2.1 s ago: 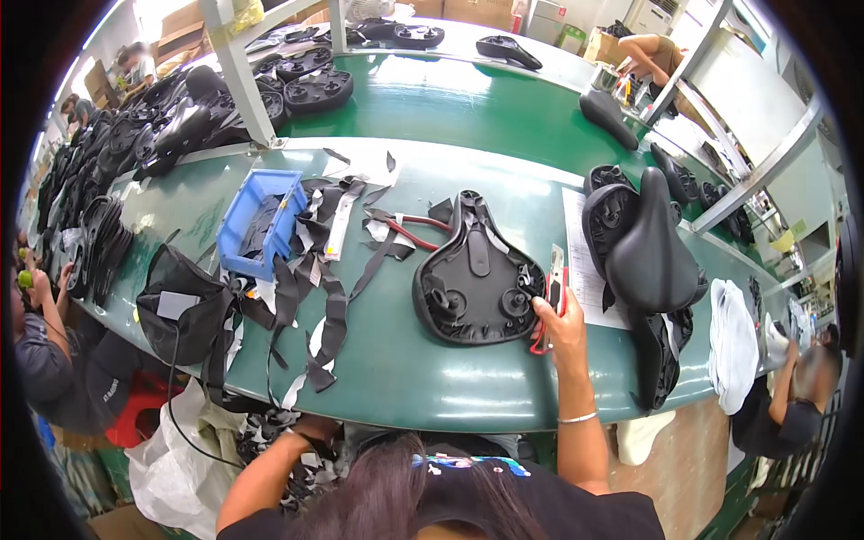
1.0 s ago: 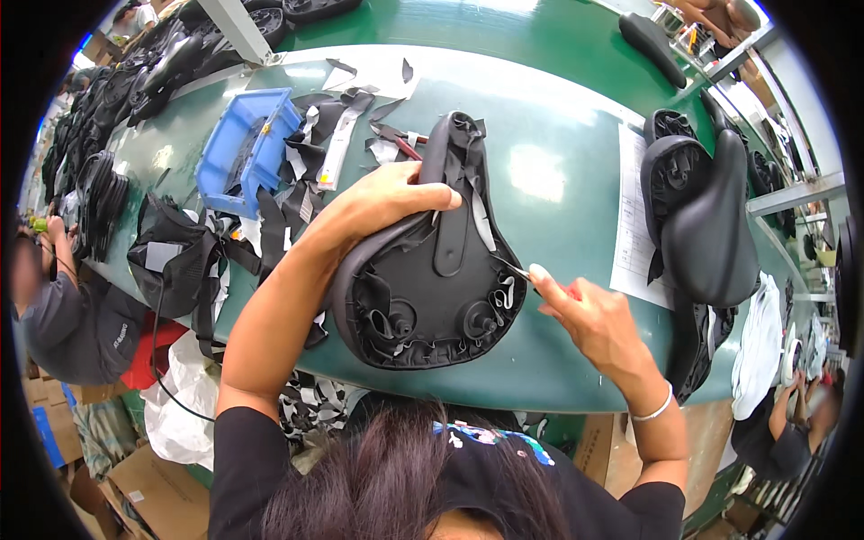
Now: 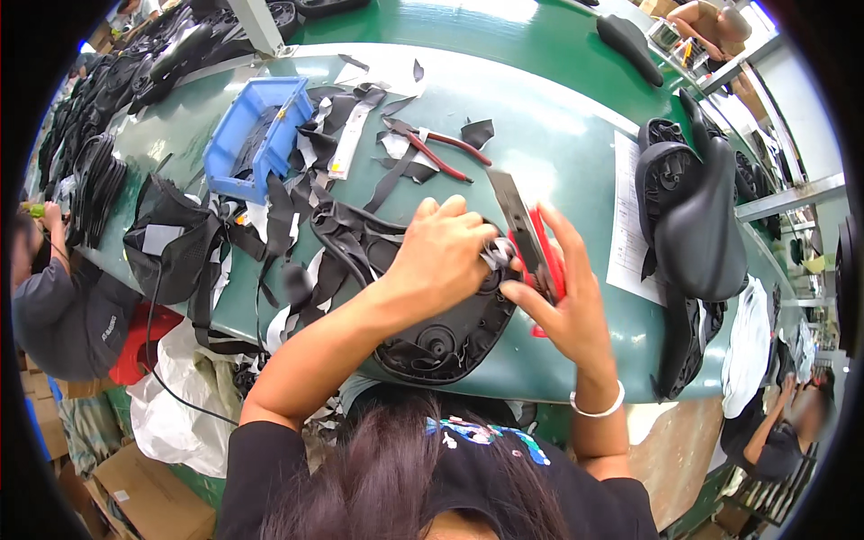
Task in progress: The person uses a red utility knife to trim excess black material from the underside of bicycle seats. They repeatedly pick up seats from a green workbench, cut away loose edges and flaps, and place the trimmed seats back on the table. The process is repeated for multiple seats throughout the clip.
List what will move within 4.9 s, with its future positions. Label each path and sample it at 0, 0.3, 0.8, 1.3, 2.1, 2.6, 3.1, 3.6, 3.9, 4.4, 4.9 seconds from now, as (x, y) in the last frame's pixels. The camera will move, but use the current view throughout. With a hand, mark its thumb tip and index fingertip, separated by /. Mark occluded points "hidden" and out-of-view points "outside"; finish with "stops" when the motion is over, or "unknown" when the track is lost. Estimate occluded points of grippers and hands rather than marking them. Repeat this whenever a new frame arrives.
red utility knife: (532, 250) (528, 274) (525, 315) (534, 275) (567, 294) (570, 299) (568, 337) (641, 251) (623, 79) (554, 27) (556, 44)
black bicycle seat: (425, 304) (436, 304) (442, 284) (443, 255) (475, 321) (486, 325) (489, 322) (475, 246) outside stops
black bicycle seat: (629, 47) (629, 47) (629, 47) (629, 47) (629, 47) (629, 47) (629, 47) (629, 47) (629, 47) outside (451, 15)
left hand: (495, 260)/(493, 235) (497, 245)/(489, 244) (331, 137)/(357, 173) (416, 130)/(438, 156) (528, 285)/(530, 282) (515, 265)/(568, 228) (488, 134)/(475, 149) (455, 173)/(445, 178) (526, 183)/(509, 180) (519, 188)/(506, 188) (453, 90)/(423, 78)
right hand: (520, 282)/(548, 206) (544, 301)/(535, 259) (526, 345)/(537, 300) (552, 307)/(543, 266) (586, 322)/(572, 277) (595, 331)/(580, 287) (578, 370)/(582, 327) (623, 266)/(637, 248) (605, 71)/(610, 76) (544, 16)/(551, 17) (526, 63)/(526, 58)

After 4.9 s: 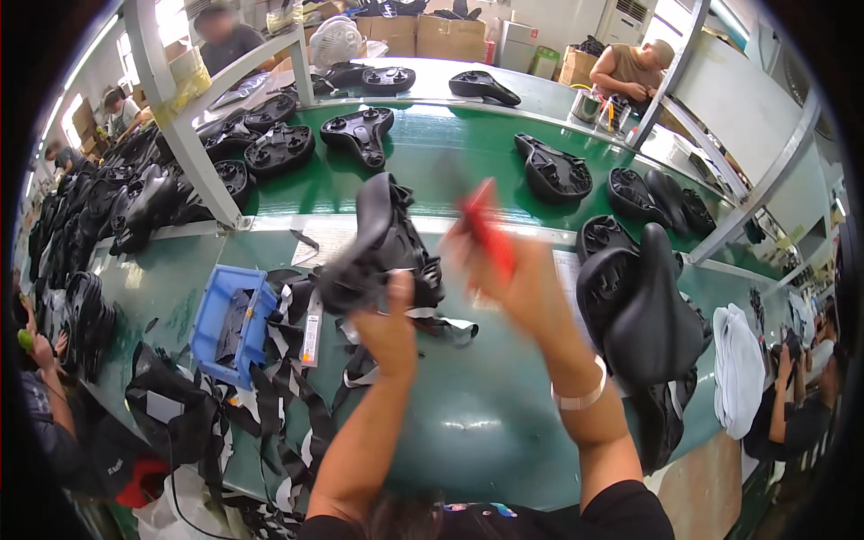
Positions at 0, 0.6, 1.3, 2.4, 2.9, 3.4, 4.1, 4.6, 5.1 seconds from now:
red utility knife: (482, 227) (520, 188) (500, 403) (494, 426) (489, 458) (487, 423) (498, 434) (518, 490) (547, 402)
black bicycle seat: (375, 250) (402, 386) (396, 423) (398, 476) (402, 477) (402, 443) (430, 467) (436, 474) (414, 436)
black bicycle seat: (553, 169) (553, 195) (515, 296) stops
left hand: (400, 283)/(373, 269) (334, 358)/(351, 352) (382, 363)/(383, 350) (449, 433)/(438, 418) (387, 390)/(386, 414) (336, 341)/(374, 349) (424, 421)/(409, 409) (246, 339)/(257, 352) (379, 379)/(374, 372)
right hand: (455, 261)/(457, 247) (533, 212)/(540, 195) (523, 413)/(482, 399) (490, 455)/(491, 407) (500, 481)/(496, 447) (516, 435)/(491, 410) (531, 450)/(504, 422) (521, 515)/(519, 478) (547, 416)/(552, 395)

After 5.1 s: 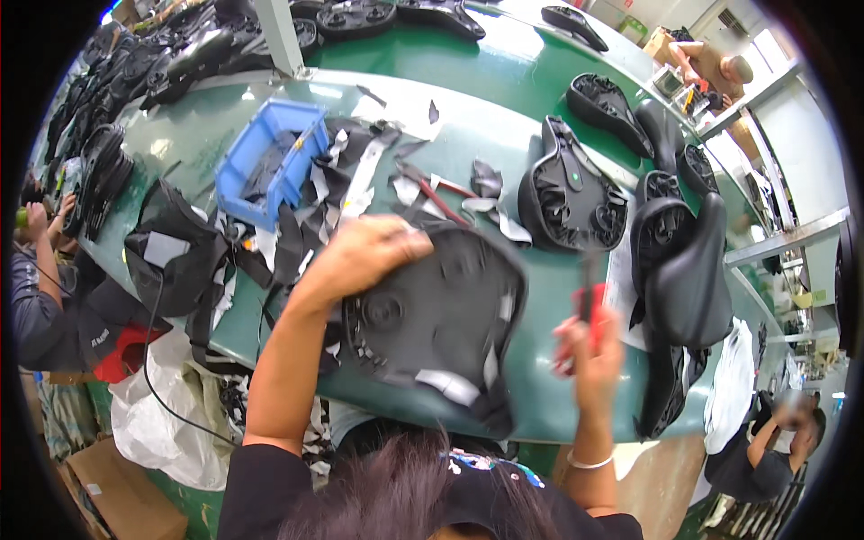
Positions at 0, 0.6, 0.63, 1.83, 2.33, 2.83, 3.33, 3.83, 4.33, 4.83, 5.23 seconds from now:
red utility knife: (587, 308) (591, 110) (593, 108) (555, 332) (516, 405) (585, 293) (515, 369) (516, 354) (519, 311) (539, 326) (525, 397)
black bicycle seat: (435, 317) (387, 32) stops
black bicycle seat: (609, 112) (600, 98) (596, 97) (437, 319) (432, 333) (435, 355) (435, 364) (434, 328) (443, 358) (450, 362) (441, 365)
left hand: (421, 236)/(414, 233) (497, 261)/(490, 263) (489, 246)/(482, 250) (446, 252)/(441, 235) (407, 278)/(402, 265) (411, 317)/(393, 259) (474, 285)/(469, 307) (460, 234)/(449, 226) (286, 246)/(328, 288) (509, 294)/(504, 297) (332, 169)/(326, 175)
right hand: (585, 321)/(592, 303) (580, 100)/(589, 103) (580, 97)/(590, 100) (550, 352)/(562, 310) (511, 423)/(526, 386) (555, 321)/(577, 280) (524, 401)/(527, 361) (522, 377)/(527, 337) (549, 328)/(520, 298) (547, 347)/(536, 306) (518, 419)/(536, 380)

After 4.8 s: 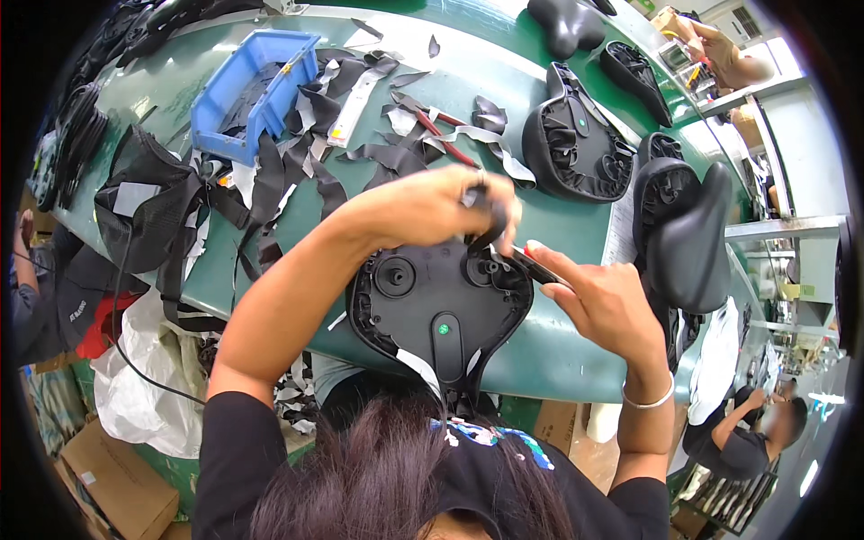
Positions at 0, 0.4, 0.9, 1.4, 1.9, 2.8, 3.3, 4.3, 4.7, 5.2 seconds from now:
red utility knife: (539, 269) (521, 347) (680, 96) (602, 65) (688, 139) (540, 280) (561, 303) (514, 287) (505, 321) (519, 275)
black bicycle seat: (440, 308) (429, 312) (429, 69) outside stops
black bicycle seat: (567, 23) (567, 23) (567, 23) outside outside (441, 258) (410, 301) (417, 304) (429, 284) (417, 243)
black bicycle seat: (635, 78) (635, 78) (635, 78) (601, 39) (645, 74) (621, 141) stops
left hand: (512, 229)/(504, 234) (315, 84)/(306, 95) (367, 13)/(388, 40) (506, 50)/(523, 40) outside (460, 181)/(445, 183) (377, 235)/(373, 228) (483, 207)/(486, 236) (357, 118)/(367, 173) (406, 133)/(415, 138)
right hand: (547, 292)/(536, 246) (514, 371)/(532, 329) (655, 94)/(660, 96) (590, 55)/(595, 58) (670, 132)/(671, 128) (554, 305)/(535, 269) (530, 324)/(573, 282) (528, 328)/(526, 282) (504, 351)/(515, 308) (539, 302)/(531, 264)

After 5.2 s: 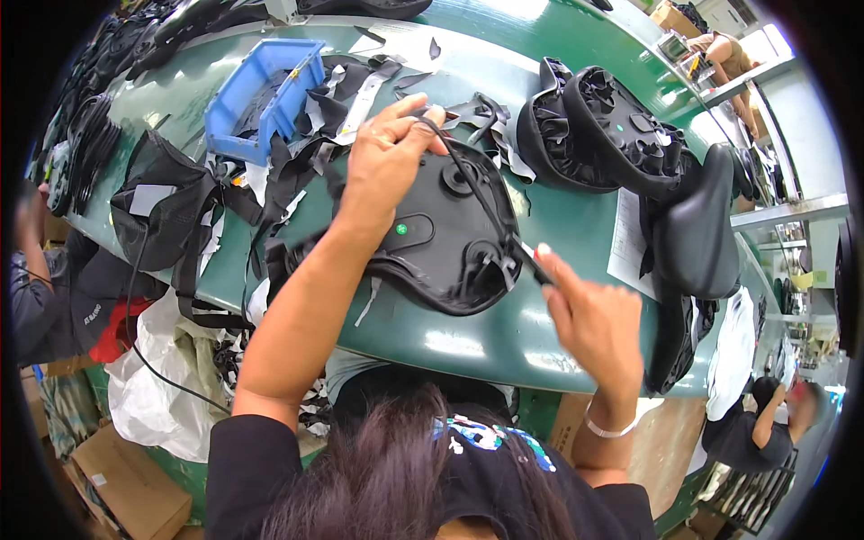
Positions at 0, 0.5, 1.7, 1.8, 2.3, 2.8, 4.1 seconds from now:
red utility knife: (535, 265) (564, 296) (579, 279) (559, 248) (750, 383) (653, 193) (547, 319)
black bicycle seat: (435, 232) (481, 316) (462, 268) (457, 265) (416, 262) (492, 4) (492, 4)
black bicycle seat: (628, 131) (628, 131) (628, 131) (628, 131) (628, 131) (628, 131) (450, 262)
left hand: (423, 125)/(432, 131) (123, 131)/(150, 138) (453, 317)/(415, 255) (445, 308)/(416, 246) (347, 211)/(388, 180) (536, 119)/(540, 142) (469, 198)/(459, 196)
right hand: (555, 292)/(547, 253) (582, 325)/(568, 280) (549, 295)/(594, 250) (549, 273)/(581, 228) (739, 381)/(766, 380) (635, 190)/(649, 175) (550, 349)/(557, 307)

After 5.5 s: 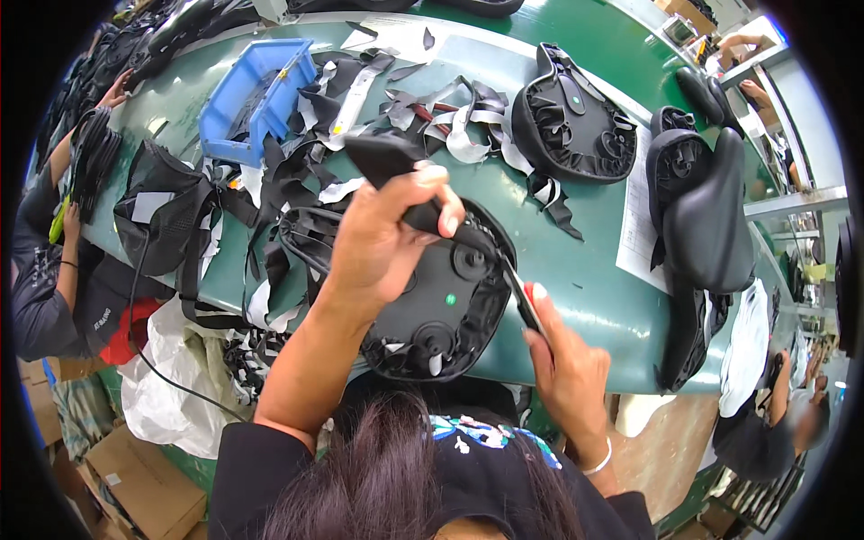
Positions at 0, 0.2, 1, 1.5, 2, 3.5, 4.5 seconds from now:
red utility knife: (525, 302) (547, 287) (518, 263) (525, 236) (579, 300) (655, 56) (503, 219)
black bicycle seat: (429, 297) (426, 287) (428, 261) (463, 307) (463, 315) (540, 13) (540, 13)
black bicycle seat: hidden hidden (672, 71) (672, 71) (672, 71) (651, 16) (590, 70)
left hand: (436, 169)/(439, 195) (474, 201)/(460, 215) (444, 161)/(423, 164) (341, 198)/(392, 256) (515, 280)/(503, 257) (530, 198)/(527, 197) (451, 78)/(490, 98)
right hand: (529, 336)/(539, 291) (541, 302)/(554, 254) (529, 301)/(533, 256) (561, 253)/(528, 222) (585, 324)/(578, 273) (644, 40)/(650, 44) (557, 221)/(547, 189)

